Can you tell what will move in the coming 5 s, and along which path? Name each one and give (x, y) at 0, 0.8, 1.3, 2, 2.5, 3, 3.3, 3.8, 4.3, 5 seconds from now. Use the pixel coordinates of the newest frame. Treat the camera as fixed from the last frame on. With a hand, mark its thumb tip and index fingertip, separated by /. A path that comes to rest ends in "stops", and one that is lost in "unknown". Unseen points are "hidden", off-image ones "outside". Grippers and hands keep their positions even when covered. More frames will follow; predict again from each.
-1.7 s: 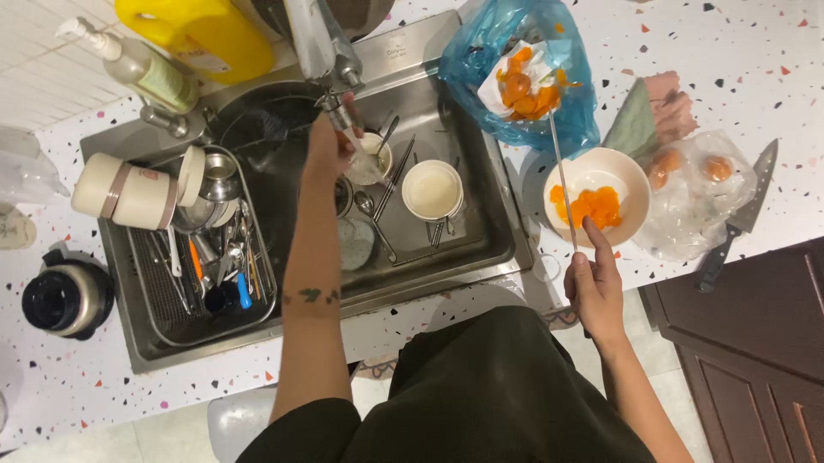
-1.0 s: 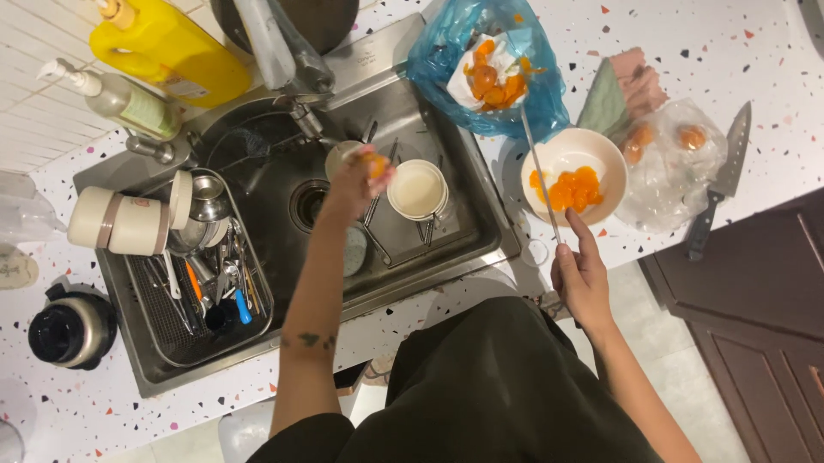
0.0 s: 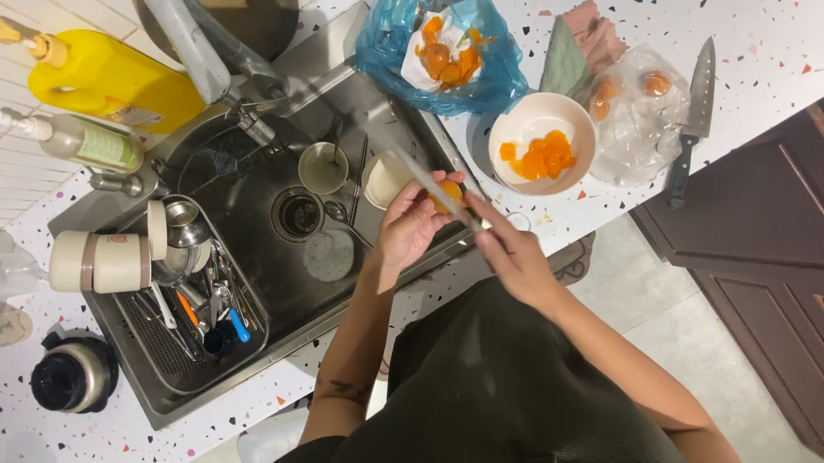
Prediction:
small orange persimmon: (447, 195) (429, 196) (422, 195) (416, 184) (392, 181) (390, 174) (396, 177) (401, 180) stops
long serrated knife: (440, 195) (414, 196) (419, 174) (392, 154) (464, 60) (457, 55) (362, 186) (373, 181) (374, 173) (368, 178)
left hand: (429, 201)/(443, 167) (431, 212)/(429, 174) (422, 205)/(423, 168) (404, 186)/(413, 162) (375, 186)/(387, 158) (371, 183)/(383, 158) (381, 186)/(388, 162) (392, 186)/(398, 164) (389, 191)/(398, 164) (384, 195)/(391, 164)
right hand: (483, 232)/(471, 192) (449, 229)/(440, 193) (450, 205)/(435, 195) (450, 188)/(432, 185) (489, 80)/(475, 85) (461, 94)/(463, 56) (431, 202)/(398, 173) (438, 205)/(408, 172) (429, 202)/(404, 174) (424, 211)/(406, 179)

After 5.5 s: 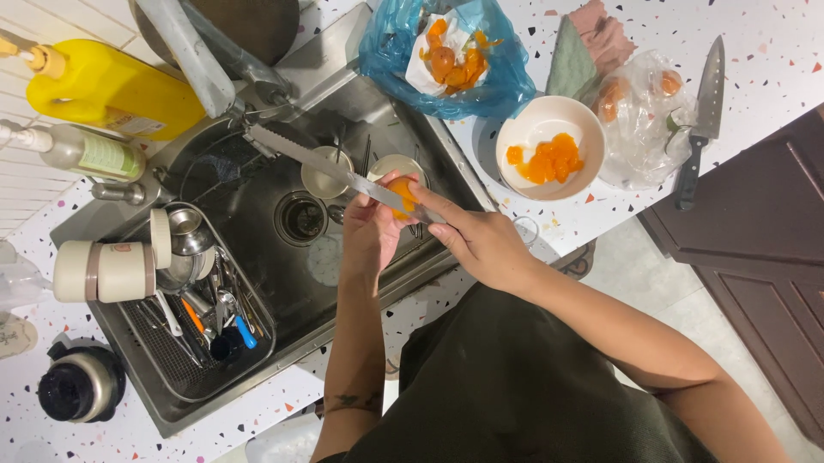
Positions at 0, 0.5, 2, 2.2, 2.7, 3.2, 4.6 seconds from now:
small orange persimmon: (402, 197) (399, 201) (407, 207) (406, 203) (373, 188) (386, 179) (389, 187)
long serrated knife: (373, 189) (373, 189) (389, 173) (392, 159) (444, 48) (387, 137) (379, 153)
left hand: (385, 206)/(394, 174) (383, 211)/(391, 173) (396, 217)/(401, 182) (393, 213)/(402, 178) (356, 199)/(364, 170) (370, 190)/(379, 167) (372, 199)/(378, 175)
right hand: (438, 225)/(414, 191) (438, 222)/(412, 186) (446, 204)/(420, 192) (450, 188)/(423, 182) (468, 73)/(460, 56) (436, 164)/(419, 119) (438, 184)/(411, 170)

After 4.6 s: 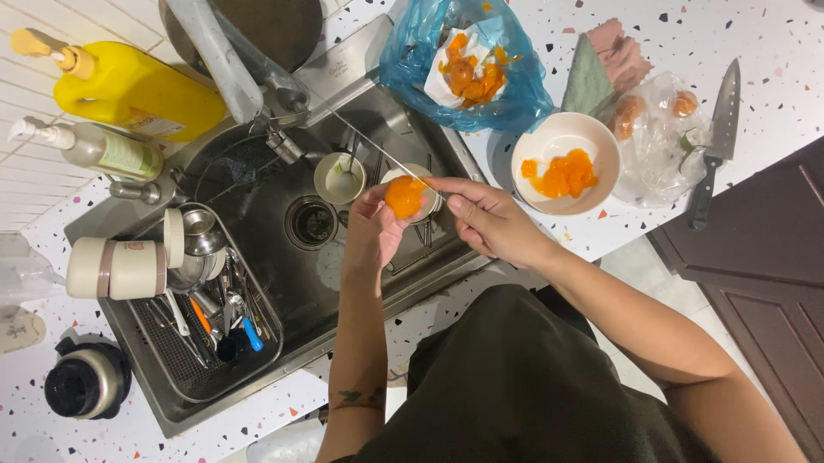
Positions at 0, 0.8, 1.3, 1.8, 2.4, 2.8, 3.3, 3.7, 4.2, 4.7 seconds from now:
long serrated knife: (399, 165) (465, 67) (379, 185) (390, 168) (483, 72) (476, 56) (372, 199) (379, 187) (390, 174) (386, 176)
left hand: (388, 209)/(394, 184) (380, 204)/(391, 177) (383, 198)/(392, 181) (388, 199)/(396, 178) (383, 215)/(393, 186) (387, 205)/(397, 169) (384, 197)/(394, 167) (388, 201)/(396, 166) (384, 206)/(397, 174) (383, 204)/(392, 175)
right hand: (456, 196)/(429, 181) (473, 86)/(475, 72) (435, 206)/(411, 168) (452, 200)/(424, 184) (497, 81)/(485, 81) (494, 80)/(503, 43) (431, 215)/(406, 175) (435, 215)/(411, 177) (444, 202)/(418, 174) (446, 208)/(420, 181)

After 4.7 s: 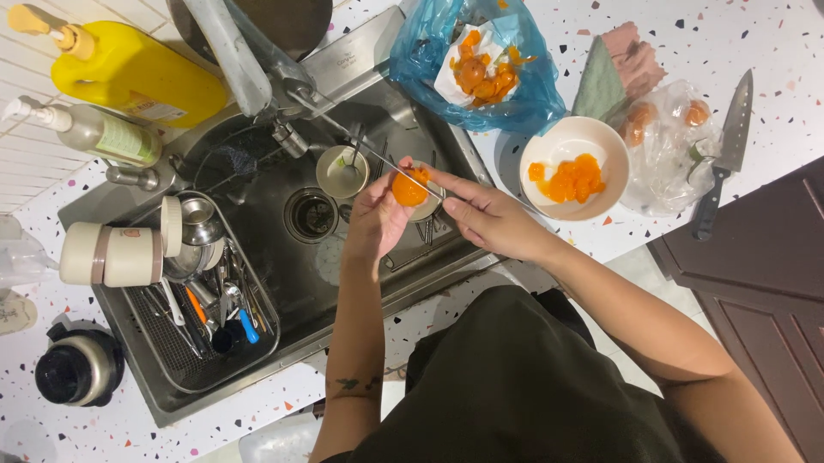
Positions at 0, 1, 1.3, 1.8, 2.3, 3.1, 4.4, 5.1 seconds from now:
long serrated knife: (395, 166) (495, 44) (470, 56) (400, 178) (408, 160) (404, 168) (391, 179) (403, 123)
left hand: (389, 195)/(400, 166) (401, 203)/(410, 169) (402, 200)/(405, 162) (409, 198)/(408, 164) (416, 200)/(412, 161) (412, 203)/(416, 163) (424, 199)/(416, 162) (425, 219)/(409, 174)
right hand: (454, 201)/(429, 172) (515, 84)/(493, 54) (491, 97)/(504, 52) (454, 216)/(437, 177) (456, 214)/(441, 179) (457, 215)/(440, 179) (454, 207)/(429, 193) (464, 153)/(442, 140)

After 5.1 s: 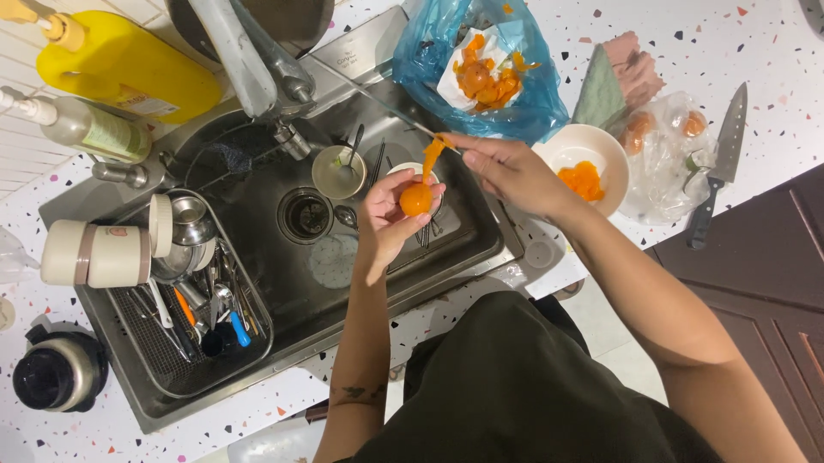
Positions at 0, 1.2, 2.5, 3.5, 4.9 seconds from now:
small orange persimmon: (416, 199) (427, 188) (427, 201) (415, 203) (398, 192)
long serrated knife: (409, 121) (403, 189) (410, 143) (397, 172) (445, 105)
left hand: (428, 218)/(413, 173) (438, 210)/(412, 164) (437, 220)/(415, 167) (421, 220)/(397, 166) (407, 204)/(391, 174)
right hand: (470, 153)/(448, 140) (459, 214)/(438, 176) (474, 185)/(447, 166) (462, 203)/(433, 187) (473, 129)/(457, 120)

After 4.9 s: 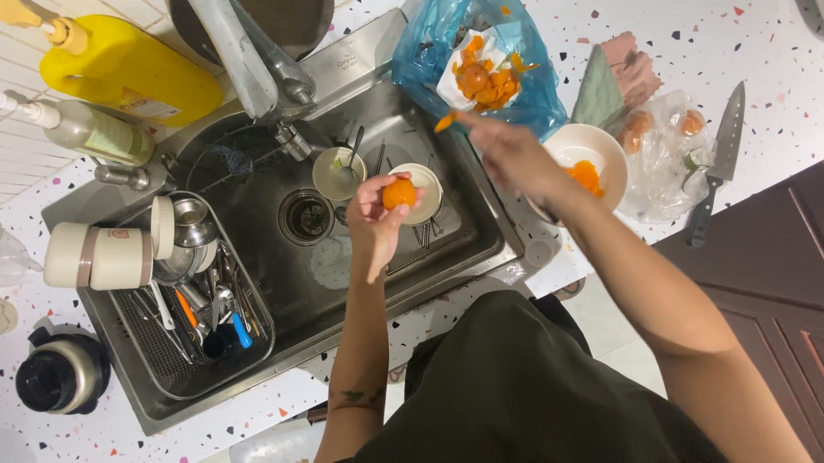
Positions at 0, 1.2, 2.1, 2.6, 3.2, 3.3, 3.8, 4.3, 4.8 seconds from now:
small orange persimmon: (399, 194) (410, 181) (407, 183) (411, 183) (400, 196) (398, 195) (401, 184) (405, 189) (403, 191)
long serrated knife: (444, 107) (407, 142) (392, 157) (396, 157) (441, 113) (458, 87) (375, 195) (386, 183) (393, 162)
left hand: (408, 206)/(391, 176) (406, 195)/(395, 163) (405, 193)/(392, 165) (419, 193)/(406, 164) (416, 209)/(405, 173) (416, 210)/(401, 171) (418, 203)/(391, 163) (424, 204)/(405, 168) (419, 204)/(401, 172)
right hand: (472, 130)/(457, 122) (450, 182)/(437, 143) (436, 196)/(420, 167) (445, 195)/(424, 173) (473, 147)/(462, 141) (489, 119)/(473, 101) (433, 214)/(413, 172) (441, 209)/(416, 176) (447, 196)/(421, 173)

